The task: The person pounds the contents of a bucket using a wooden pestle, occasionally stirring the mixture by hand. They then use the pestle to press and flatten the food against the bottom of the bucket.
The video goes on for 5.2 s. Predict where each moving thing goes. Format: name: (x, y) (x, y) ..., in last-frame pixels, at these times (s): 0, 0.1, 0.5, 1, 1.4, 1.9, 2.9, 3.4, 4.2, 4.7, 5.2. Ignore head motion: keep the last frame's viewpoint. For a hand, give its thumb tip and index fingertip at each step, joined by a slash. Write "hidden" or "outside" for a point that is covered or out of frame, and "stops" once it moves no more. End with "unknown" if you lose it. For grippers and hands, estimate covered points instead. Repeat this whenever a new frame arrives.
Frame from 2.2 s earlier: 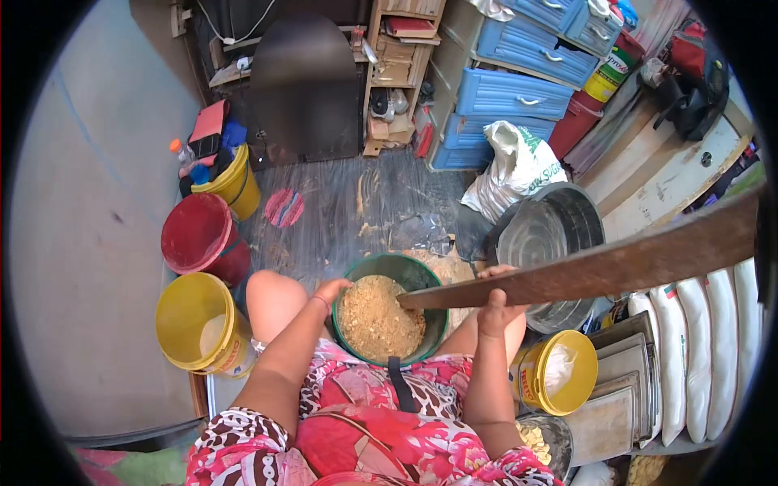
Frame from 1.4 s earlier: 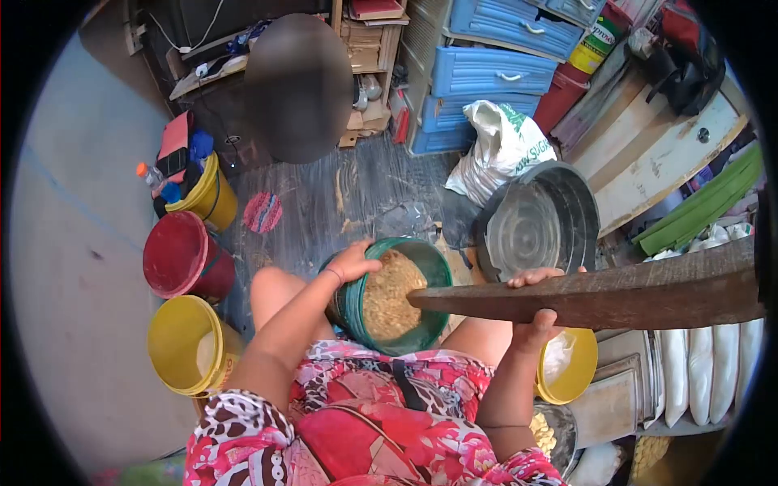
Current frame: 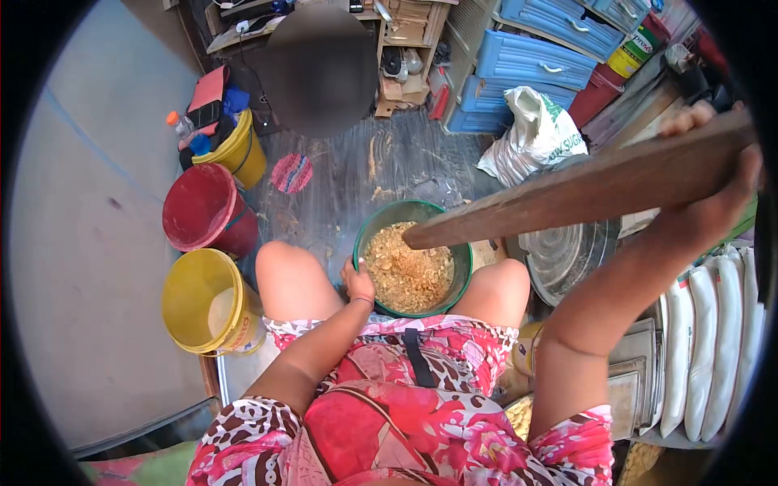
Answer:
long wooden pestle: (596, 188) (601, 174) (548, 133) (571, 137) (540, 121) (568, 144) (562, 146) (554, 122) (586, 151) (569, 116) (591, 213)
left hand: (360, 256)/(351, 255) (357, 258)/(347, 254) (352, 255)/(347, 247) (362, 223)/(360, 212) (364, 218)/(364, 207) (356, 248)/(345, 236) (358, 245)/(353, 228) (384, 201)/(389, 185) (351, 236)/(351, 208) (359, 211)/(379, 187) (357, 250)/(345, 232)

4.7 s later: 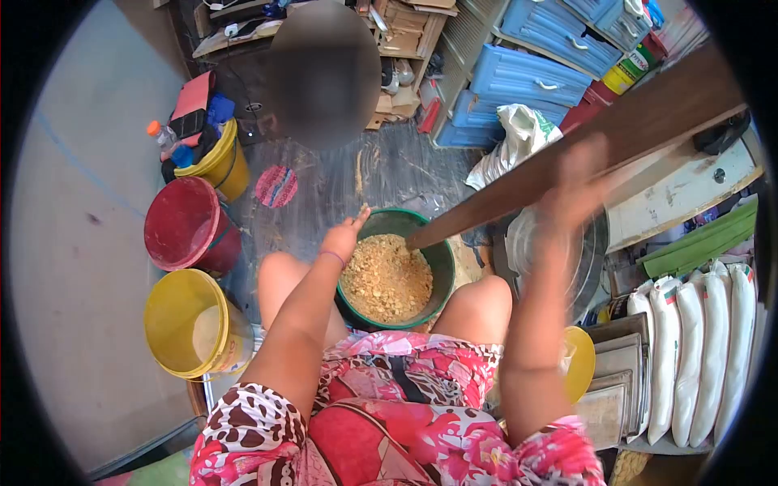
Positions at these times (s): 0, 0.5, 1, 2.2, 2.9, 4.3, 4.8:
long wooden pestle: (577, 154) (594, 259) (604, 173) (571, 188) (624, 244) (498, 144) (436, 113)
left hand: (346, 232)/(367, 207) (344, 273)/(332, 253) (344, 242)/(331, 225) (340, 268)/(344, 238) (339, 265)/(331, 240) (470, 264)/(487, 203) (438, 225)/(418, 194)
right hand: (576, 144)/(610, 135) (514, 261)/(541, 228) unknown

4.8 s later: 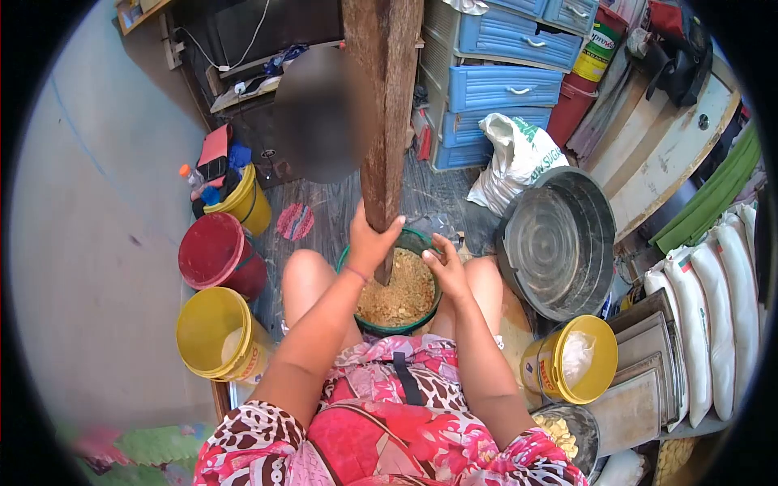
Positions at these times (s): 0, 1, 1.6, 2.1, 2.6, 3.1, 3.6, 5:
long wooden pestle: (383, 128) (352, 146) (428, 113) (489, 130) (438, 126) (476, 141) (419, 158) (455, 128)
left hand: (401, 214)/(383, 192) (391, 226)/(386, 215) outside/(521, 1) (426, 261)/(427, 238) (556, 15)/(544, 27) (414, 273)/(411, 247) (483, 107)/(462, 25) (426, 238)/(421, 203)
right hand: (422, 253)/(433, 232) (408, 240)/(428, 211) unknown

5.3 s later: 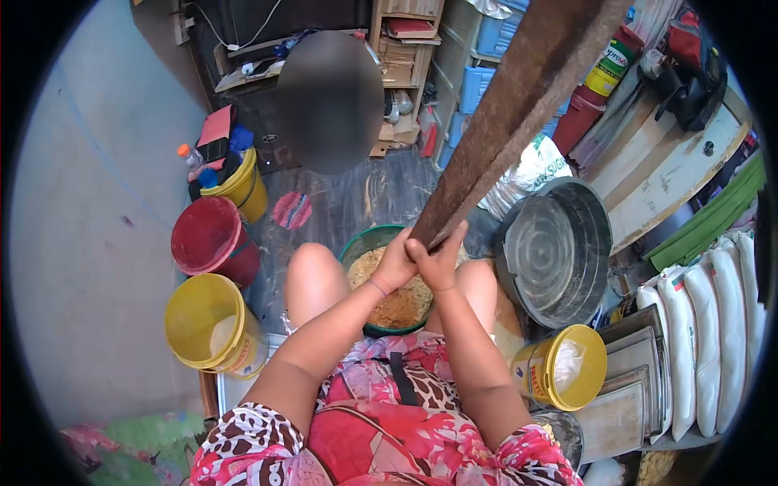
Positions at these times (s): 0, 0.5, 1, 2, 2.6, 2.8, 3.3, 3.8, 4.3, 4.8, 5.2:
long wooden pestle: (498, 128) (476, 139) (493, 134) (499, 96) (480, 128) (507, 132) (529, 137) (525, 151) (500, 158) (486, 161) (498, 153)
left hand: (432, 257)/(428, 228) outside/(584, 10) (422, 260)/(422, 233) (421, 266)/(422, 242) (604, 69)/(617, 43) (436, 254)/(435, 223) (413, 279)/(420, 255) stops

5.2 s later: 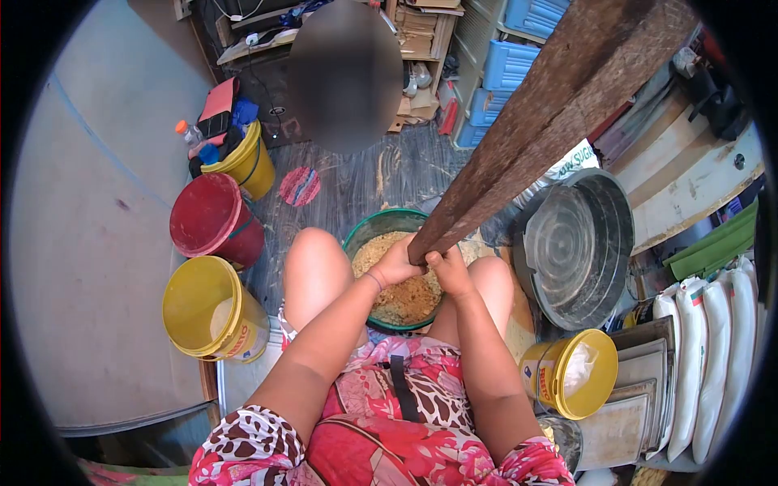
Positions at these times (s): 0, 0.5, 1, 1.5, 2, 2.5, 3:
long wooden pestle: (529, 136) (546, 143) stops

